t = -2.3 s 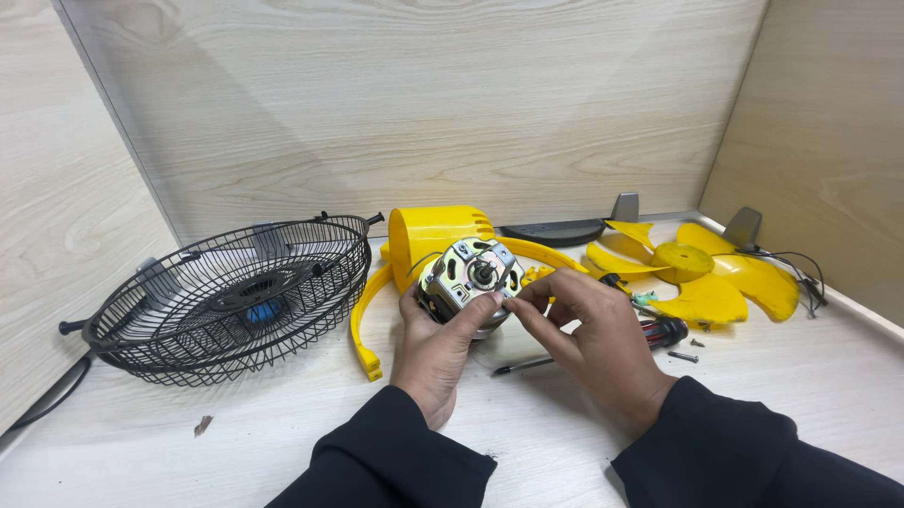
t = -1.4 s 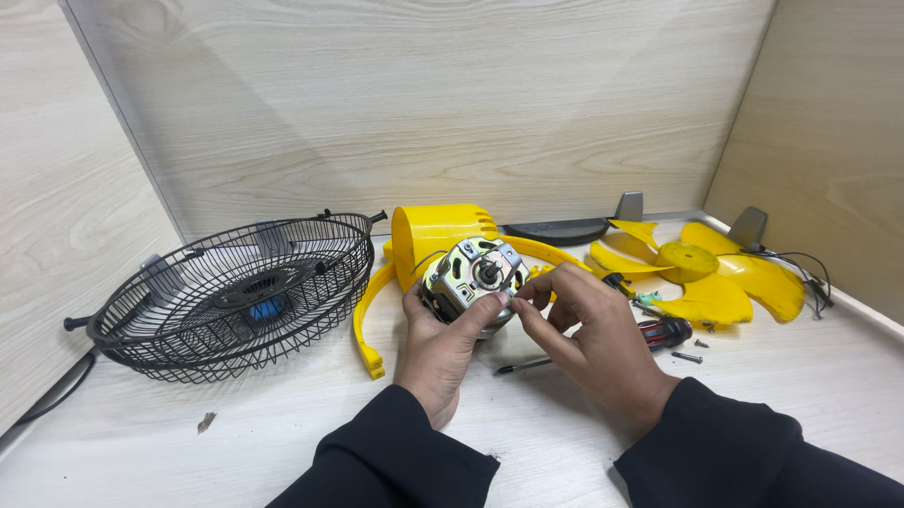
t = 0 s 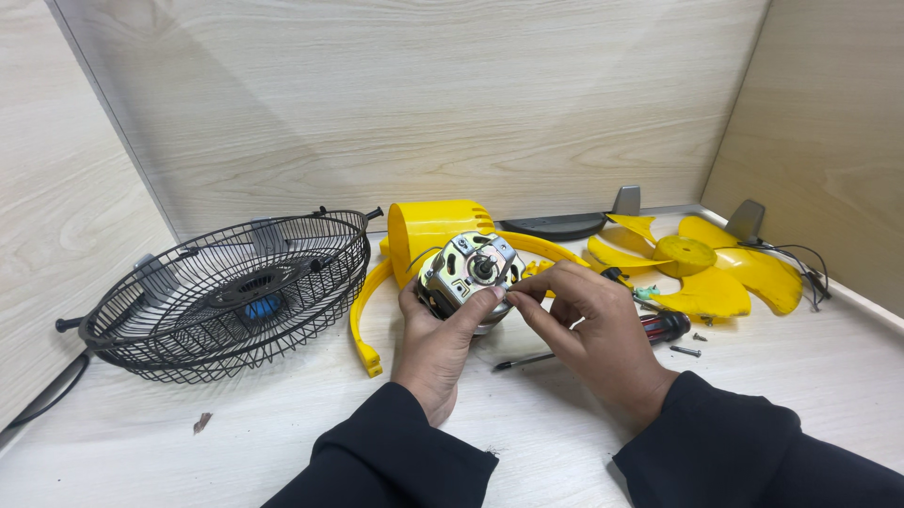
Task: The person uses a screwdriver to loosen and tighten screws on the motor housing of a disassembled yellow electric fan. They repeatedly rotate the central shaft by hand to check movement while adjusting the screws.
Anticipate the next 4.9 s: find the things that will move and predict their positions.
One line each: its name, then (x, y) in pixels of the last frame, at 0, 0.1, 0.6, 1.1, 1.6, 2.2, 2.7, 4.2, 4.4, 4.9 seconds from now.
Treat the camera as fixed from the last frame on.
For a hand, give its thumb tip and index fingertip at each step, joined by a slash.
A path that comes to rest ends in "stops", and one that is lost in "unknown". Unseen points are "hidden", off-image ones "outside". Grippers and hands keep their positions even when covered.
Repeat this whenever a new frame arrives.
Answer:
metal fan motor: (472, 279) (472, 279) (472, 279) (472, 280) (471, 280) (472, 279) (471, 280) (442, 274) stops
red and black screwdriver: (623, 337) (623, 337) (623, 337) (623, 337) (623, 337) (623, 337) (623, 337) (659, 265) (662, 235) (625, 272)
left hand: (495, 293)/(435, 271) (494, 294)/(436, 271) (496, 295)/(438, 269) (492, 293)/(438, 271) (496, 294)/(437, 271) (497, 292)/(439, 269) (496, 295)/(439, 271) (472, 286)/(403, 273) stops
right hand: (515, 305)/(519, 293) (515, 304)/(524, 294) (515, 305)/(525, 296) (514, 301)/(523, 299) (521, 309)/(514, 295) (517, 306)/(516, 289) (546, 279)/(554, 287) (645, 271)/(632, 257) (640, 251)/(639, 226) (631, 268)/(632, 263)

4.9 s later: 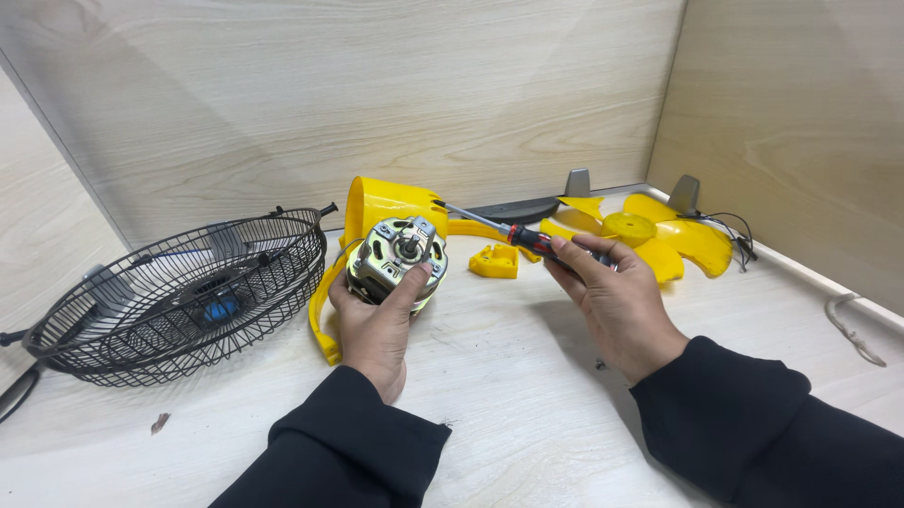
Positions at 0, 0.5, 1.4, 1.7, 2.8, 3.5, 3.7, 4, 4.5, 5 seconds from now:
red and black screwdriver: (540, 243) (526, 244) (515, 278) (550, 241) (601, 248) (596, 235) (595, 237) (596, 243) (592, 236) (591, 224)
right hand: (567, 244)/(569, 240) (578, 239)/(553, 258) (530, 281)/(545, 277) (587, 239)/(559, 271) (596, 216)/(592, 217) (585, 222)/(637, 179) (582, 224)/(634, 181) (579, 233)/(632, 189) (623, 203)/(620, 159) (628, 202)/(645, 138)

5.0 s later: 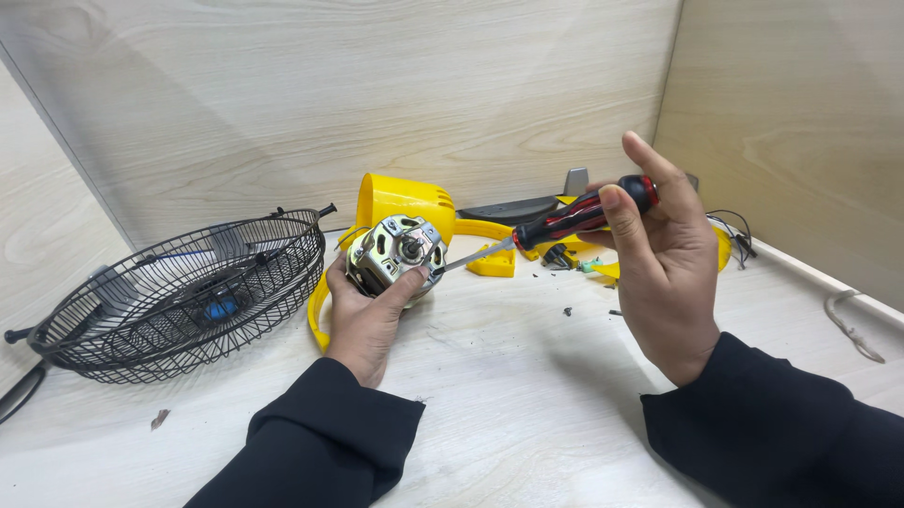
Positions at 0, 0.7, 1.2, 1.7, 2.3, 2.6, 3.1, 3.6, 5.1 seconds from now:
metal fan motor: (397, 258) (388, 257) (408, 259) (382, 255) (383, 258) (388, 256) (382, 254) stops
red and black screwdriver: (562, 222) (543, 205) (556, 213) (551, 234) (544, 200) (527, 195) (535, 204) (536, 209) (511, 204)
left hand: (422, 276)/(358, 247) (417, 271)/(353, 253) (435, 283)/(367, 243) (410, 266)/(350, 254) (410, 266)/(346, 255) (419, 274)/(342, 249) stops
right hand: (617, 200)/(635, 135) (613, 191)/(617, 125) (602, 189)/(616, 121) (603, 206)/(610, 152) (607, 180)/(614, 115) (580, 167)/(585, 111) (582, 190)/(575, 123) (589, 179)/(596, 115) (553, 205)/(561, 122)

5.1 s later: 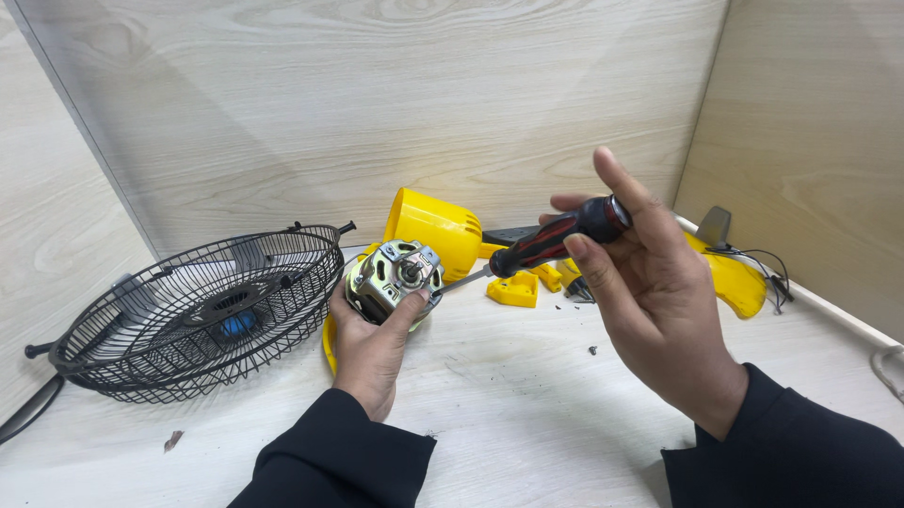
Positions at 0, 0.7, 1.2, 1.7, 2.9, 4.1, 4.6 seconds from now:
metal fan motor: (394, 282) (407, 284) (405, 284) (398, 285) (394, 286) (470, 312) (465, 318)
red and black screwdriver: (540, 246) (555, 244) (559, 251) (556, 262) (593, 243) (543, 296) (539, 307)
yellow motor housing with bracket: (432, 231) (432, 231) (432, 231) (432, 231) (436, 236) (421, 254) (426, 253)
left hand: (425, 298)/(356, 273) (437, 305)/(367, 263) (435, 304)/(360, 273) (428, 302)/(355, 277) (420, 298)/(369, 271) (490, 358)/(434, 270) (484, 364)/(417, 279)
right hand: (585, 249)/(597, 164) (580, 229)/(605, 149) (581, 236)/(582, 191) (568, 242)/(586, 232) (624, 207)/(625, 220) (557, 316)/(583, 307) (556, 318)/(573, 313)

